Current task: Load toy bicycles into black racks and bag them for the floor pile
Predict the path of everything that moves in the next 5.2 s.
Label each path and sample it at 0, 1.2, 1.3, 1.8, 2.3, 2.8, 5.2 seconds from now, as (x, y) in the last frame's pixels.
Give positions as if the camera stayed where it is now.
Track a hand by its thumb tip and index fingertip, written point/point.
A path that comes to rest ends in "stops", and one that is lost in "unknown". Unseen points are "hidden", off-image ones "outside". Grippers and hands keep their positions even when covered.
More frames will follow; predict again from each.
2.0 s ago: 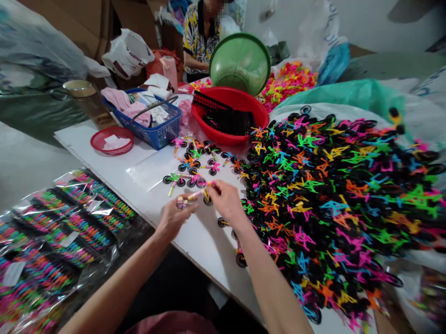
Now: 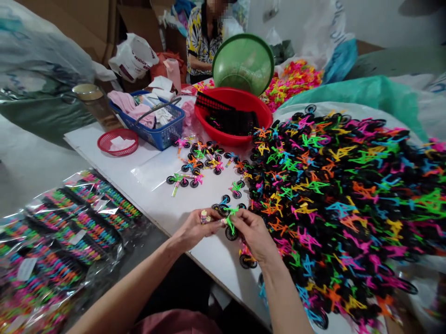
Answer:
green toy bicycle: (229, 220) (179, 186) (177, 192) stops
green toy bicycle: (238, 188) (236, 188) (235, 189) (218, 209) (219, 227) (216, 176) hidden
small bunch of candy sticks: (205, 217) (178, 190) (184, 192) (202, 211) (204, 222) (186, 182) hidden
left hand: (223, 222)/(223, 222) (189, 185)/(188, 174) (189, 189)/(188, 181) (212, 215)/(214, 209) (216, 226)/(212, 230) (193, 186)/(194, 183) outside
right hand: (231, 216)/(233, 223) (244, 185)/(233, 178) (244, 187)/(234, 183) (221, 204)/(219, 210) (222, 221)/(223, 227) (217, 191)/(216, 186) outside

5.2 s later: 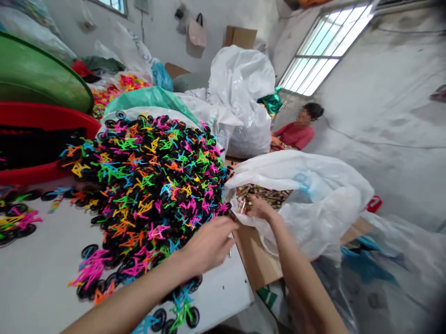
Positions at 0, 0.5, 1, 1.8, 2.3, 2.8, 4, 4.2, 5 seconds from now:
handful of candy sticks: hidden (253, 201) (229, 185) (3, 299) outside outside outside outside outside
left hand: (228, 233)/(235, 227) (251, 208)/(247, 196) (220, 197)/(223, 191) outside outside outside outside outside outside

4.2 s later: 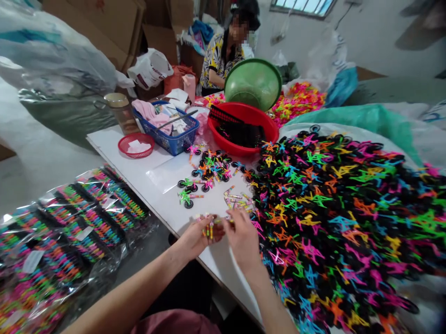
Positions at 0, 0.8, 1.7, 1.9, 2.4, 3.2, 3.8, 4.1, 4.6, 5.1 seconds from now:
handful of candy sticks: (210, 228) (210, 216) (231, 202) (228, 202) (216, 211) (202, 214) (217, 197) (230, 185) (242, 202) (223, 211)
orange toy bicycle: hidden (249, 173) (248, 200) (247, 208) (232, 216) (215, 212) hidden hidden hidden hidden
yellow toy bicycle: hidden hidden hidden hidden hidden hidden (250, 176) (248, 188) (263, 213) (242, 217)
left hand: (214, 217)/(217, 216) (220, 217)/(219, 217) (244, 208)/(238, 209) (240, 211)/(237, 208) (229, 216)/(224, 217) (211, 214)/(211, 213) (226, 189)/(226, 192) (245, 183)/(241, 186) (261, 206)/(256, 208) (237, 214)/(234, 215)
right hand: (219, 222)/(219, 215) (254, 179)/(250, 175) (266, 202)/(261, 196) (254, 213)/(247, 206) (240, 213)/(238, 220) (218, 208)/(217, 216) (253, 180)/(250, 178) (256, 188)/(254, 187) (267, 214)/(267, 207) (248, 210)/(247, 220)

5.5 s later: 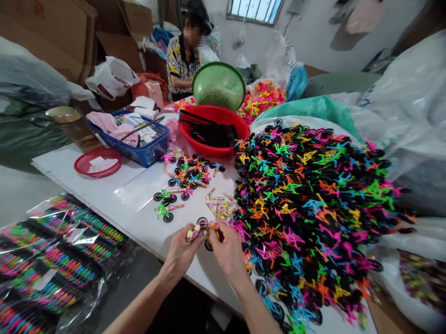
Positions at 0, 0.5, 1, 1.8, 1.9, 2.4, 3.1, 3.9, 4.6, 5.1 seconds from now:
handful of candy sticks: (192, 234) (192, 195) (223, 198) (210, 219) (208, 217) (197, 223) (210, 208) (213, 208) (205, 214) (193, 212)
pink toy bicycle: hidden (239, 188) (234, 200) (224, 216) (233, 215) (213, 222) (158, 180) stops
green toy bicycle: hidden hidden hidden hidden hidden hidden (225, 200) (229, 206) (217, 226) (218, 131)
left hand: (206, 232)/(201, 238) (204, 194)/(203, 189) (235, 197)/(229, 201) (223, 218)/(224, 220) (220, 218)/(220, 217) (209, 222)/(208, 224) (216, 192)/(218, 202) (227, 212)/(223, 198) (218, 212)/(216, 218) (199, 213)/(201, 208)
right hand: (210, 227)/(212, 237) (243, 191)/(239, 192) (239, 202)/(233, 197) (234, 213)/(231, 215) (233, 214)/(230, 215) (215, 214)/(215, 222) (230, 197)/(225, 195) (229, 211)/(232, 206) (222, 231)/(218, 221) (223, 133)/(224, 119)

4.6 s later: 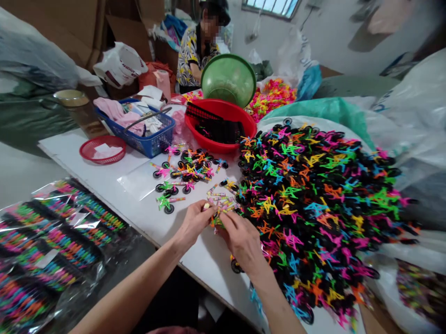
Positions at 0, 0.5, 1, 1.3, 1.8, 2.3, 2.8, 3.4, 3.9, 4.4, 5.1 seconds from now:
handful of candy sticks: (206, 207) (195, 203) (204, 199) (210, 190) (213, 210) (218, 224) hidden hidden hidden hidden hidden
green toy bicycle: (217, 220) (225, 125) (202, 129) stops
yellow toy bicycle: (229, 186) (229, 186) (229, 177) (221, 190) (223, 214) (223, 224) (200, 185) (156, 167) stops
bunch of candy sticks: hidden hidden hidden hidden hidden hidden hidden (217, 187) (213, 195) (207, 222) (216, 214)
pink toy bicycle: hidden hidden hidden hidden hidden hidden hidden hidden hidden (233, 225) (235, 215)
left hand: (219, 206)/(217, 211) (200, 205)/(203, 200) (208, 199)/(209, 202) (220, 184)/(218, 189) (220, 221)/(221, 210) (217, 220)/(216, 221) (195, 188)/(193, 188) (212, 187)/(214, 188) (218, 196)/(216, 191) (213, 225)/(211, 222) (233, 217)/(230, 210)
right hand: (223, 224)/(219, 214) (231, 125)/(233, 111) (235, 181)/(232, 179) (226, 194)/(220, 189) (227, 215)/(227, 224) (227, 221)/(226, 226) (217, 194)/(213, 193) (227, 190)/(224, 187) (236, 190)/(235, 188) (242, 231)/(231, 224) (229, 214)/(225, 211)

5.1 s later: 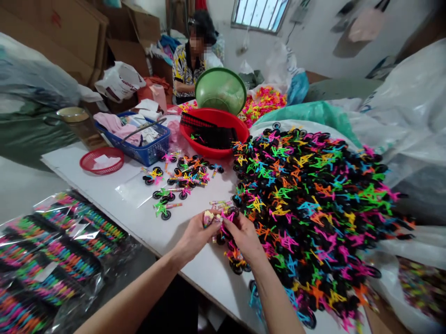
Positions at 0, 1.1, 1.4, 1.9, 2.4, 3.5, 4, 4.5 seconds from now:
bunch of candy sticks: (210, 218) (200, 224) (197, 232) (186, 217) (205, 222) (213, 213) (213, 210) (209, 220)
pink toy bicycle: (229, 219) (226, 225) (221, 239) (206, 213) hidden hidden hidden hidden
pink toy bicycle: hidden hidden hidden hidden hidden (233, 215) (235, 206) (231, 217)
left hand: (226, 221)/(224, 214) (218, 232)/(216, 230) (216, 243)/(215, 239) (196, 217)/(195, 219) (200, 223)/(206, 219) (226, 216)/(225, 211) (227, 209)/(224, 213) (220, 224)/(219, 225)
right hand: (222, 218)/(219, 216) (227, 226)/(225, 229) (222, 234)/(225, 242) (217, 220)/(213, 220) (224, 221)/(220, 220) (238, 213)/(237, 214) (235, 206)/(234, 206) (232, 214)/(232, 222)

